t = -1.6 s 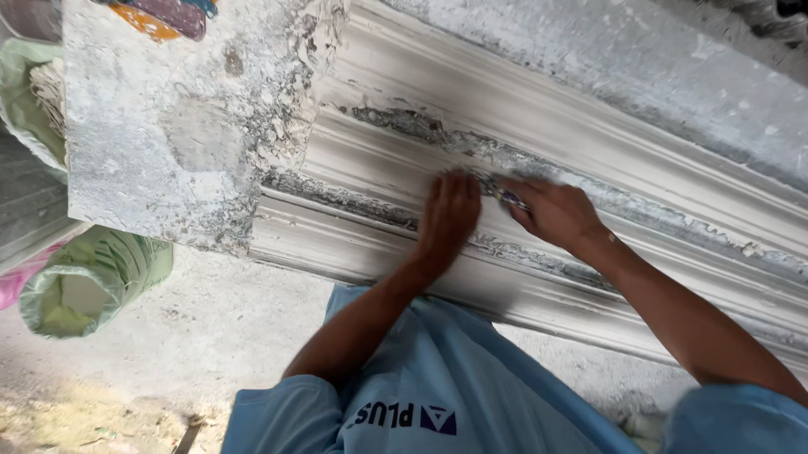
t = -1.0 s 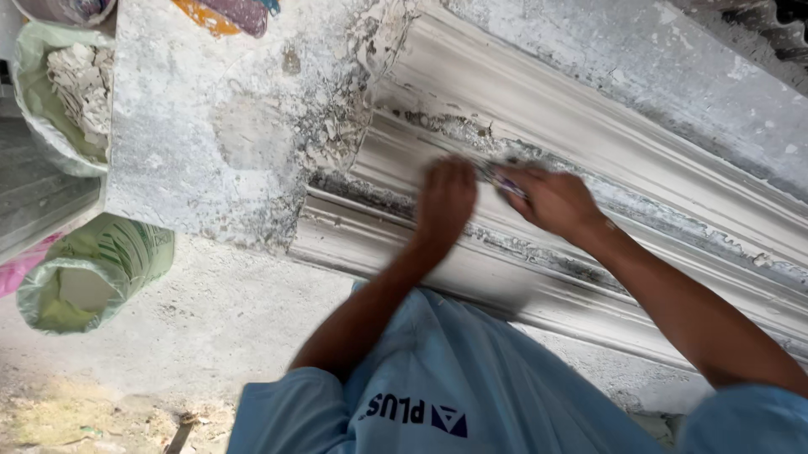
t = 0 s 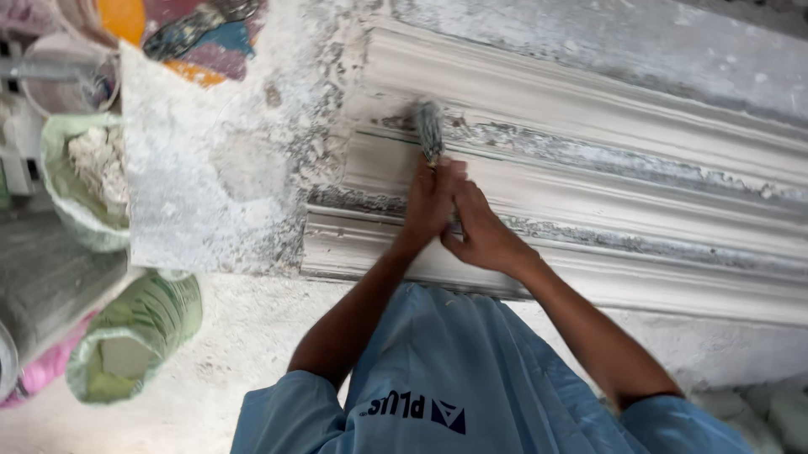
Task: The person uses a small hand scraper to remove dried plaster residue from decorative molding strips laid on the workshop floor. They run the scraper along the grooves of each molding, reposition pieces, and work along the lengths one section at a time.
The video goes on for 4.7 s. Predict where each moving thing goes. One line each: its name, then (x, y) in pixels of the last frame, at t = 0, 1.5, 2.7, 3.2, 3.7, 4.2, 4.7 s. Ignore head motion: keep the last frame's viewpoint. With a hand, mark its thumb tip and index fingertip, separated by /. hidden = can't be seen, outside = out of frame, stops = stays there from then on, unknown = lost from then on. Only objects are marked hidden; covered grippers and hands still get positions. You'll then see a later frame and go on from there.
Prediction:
small metal hand scraper: (433, 151) (524, 167) outside outside outside outside outside
left hand: (449, 157)/(450, 156) (508, 167)/(521, 159) outside outside outside outside outside
right hand: (445, 231)/(445, 176) (589, 246)/(613, 228) (751, 281)/(769, 263) outside outside outside outside

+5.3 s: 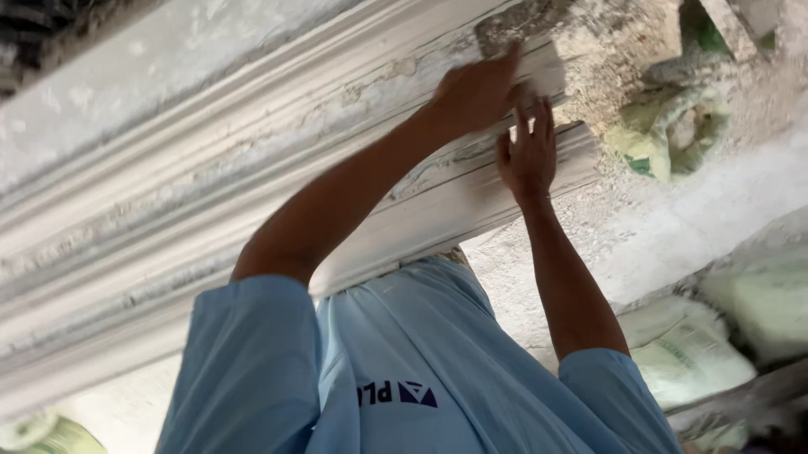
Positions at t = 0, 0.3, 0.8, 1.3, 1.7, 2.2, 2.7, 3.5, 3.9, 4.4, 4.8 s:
small metal hand scraper: (518, 91) (331, 245) (232, 361) (169, 399) (61, 421) outside outside outside outside outside outside
left hand: (527, 89)/(513, 43) (338, 259)/(325, 247) (242, 371)/(231, 362) (189, 402)/(171, 403) (73, 422)/(65, 421) outside outside outside outside outside outside
right hand: (506, 129)/(518, 97) (514, 117)/(521, 87) (274, 245)/(288, 247) (136, 322)/(148, 314) outside outside outside outside stops

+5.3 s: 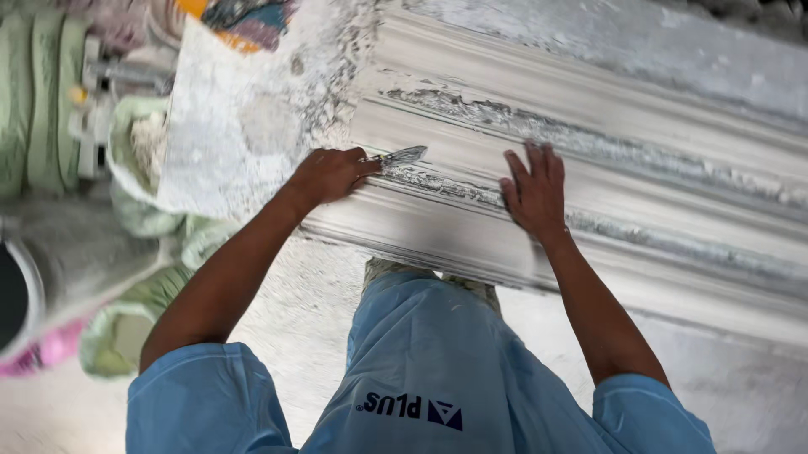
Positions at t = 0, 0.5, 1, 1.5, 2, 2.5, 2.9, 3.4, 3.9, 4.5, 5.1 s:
small metal hand scraper: (383, 160) (376, 157) (411, 170) (479, 190) (530, 199) (688, 238) (711, 240) outside outside outside outside
left hand: (360, 180)/(374, 169) (357, 179)/(376, 167) (392, 183)/(407, 176) (456, 201)/(469, 196) (510, 213)/(517, 211) (666, 248)/(664, 243) (689, 250)/(695, 246) outside outside outside outside
right hand: (504, 182)/(511, 154) (559, 243)/(579, 225) (552, 245)/(570, 229) (544, 244)/(560, 229) (564, 267)/(590, 258) (622, 293)/(647, 283) (660, 298)/(713, 301) (768, 351)/(780, 336) outside outside outside

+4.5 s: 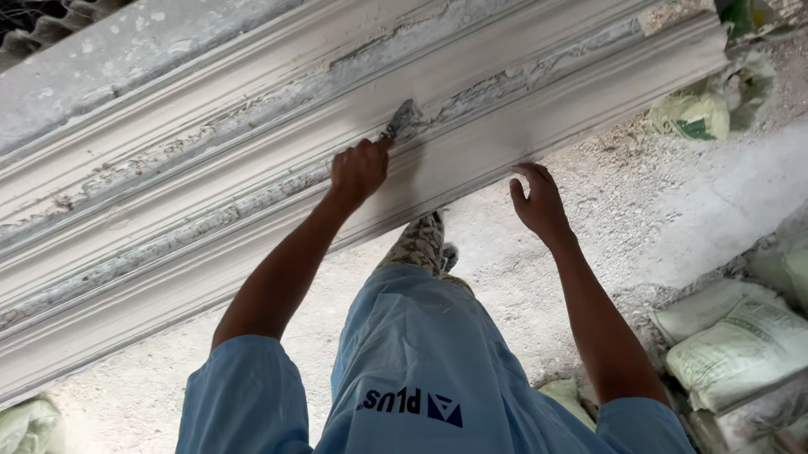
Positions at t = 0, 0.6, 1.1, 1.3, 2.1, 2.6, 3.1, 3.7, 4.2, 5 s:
small metal hand scraper: (391, 131) (450, 124) (467, 113) (470, 105) (482, 82) (503, 81) (561, 55) (625, 23) (657, 3) (689, 42)
left hand: (385, 148)/(388, 139) (440, 143)/(445, 132) (462, 131)/(465, 122) (462, 125)/(465, 117) (469, 102)/(475, 98) (494, 101)/(498, 92) (548, 76)/(557, 64) (618, 50)/(620, 38) (636, 29)/outside (663, 66)/(675, 52)
right hand: (514, 182)/(514, 170) (540, 144)/(582, 105) (558, 136)/(579, 110) (612, 85)/(632, 60) (655, 40)/(667, 18) (651, 31)/(664, 6) (649, 32)/outside (660, 18)/outside (710, 11)/outside (701, 35)/(685, 45)

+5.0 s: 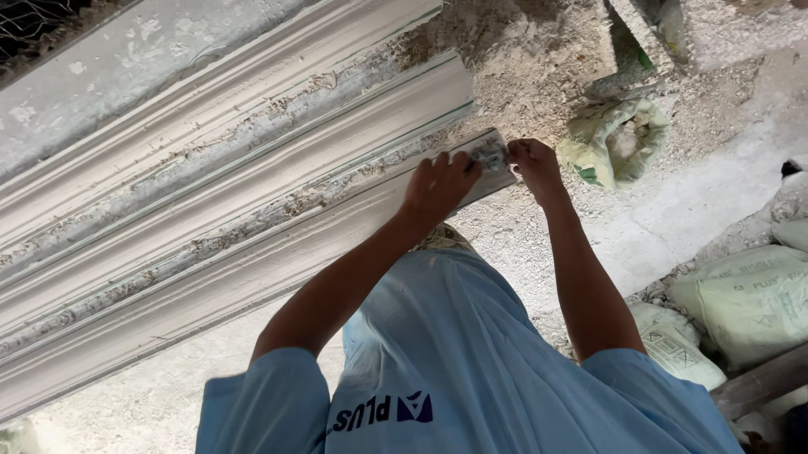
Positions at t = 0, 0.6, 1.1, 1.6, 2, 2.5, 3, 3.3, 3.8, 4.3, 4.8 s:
small metal hand scraper: (482, 156) (402, 190) (334, 218) (209, 335) outside outside outside outside outside outside outside
left hand: (461, 177)/(468, 166) (494, 170)/(497, 157) (338, 234)/(327, 216) (224, 342)/(210, 338) outside outside outside outside outside outside outside
right hand: (509, 138)/(504, 142) (521, 124)/(518, 130) (483, 97)/(479, 99) (258, 203)/(259, 200) (137, 352)/(140, 345) outside outside outside outside outside outside

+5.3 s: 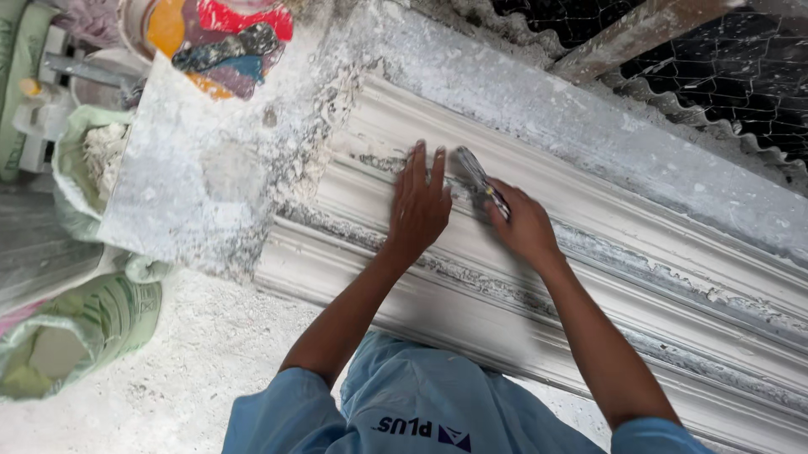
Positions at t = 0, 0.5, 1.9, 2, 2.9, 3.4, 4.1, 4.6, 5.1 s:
small metal hand scraper: (485, 184) (512, 164) (418, 123) (412, 121) (438, 129) (447, 137) (529, 175) (494, 159) (533, 179)
left hand: (448, 190)/(437, 150) (485, 172)/(486, 164) (391, 126)/(395, 113) (389, 123)/(391, 114) (424, 139)/(431, 125) (427, 129)/(444, 129) (511, 167)/(526, 162) (470, 153)/(497, 154) (514, 167)/(533, 170)
right hand: (490, 207)/(492, 178) (526, 178)/(517, 159) (431, 132)/(421, 112) (421, 129)/(411, 107) (602, 264)/(621, 247) (611, 280)/(630, 264) (608, 275)/(626, 262) stops

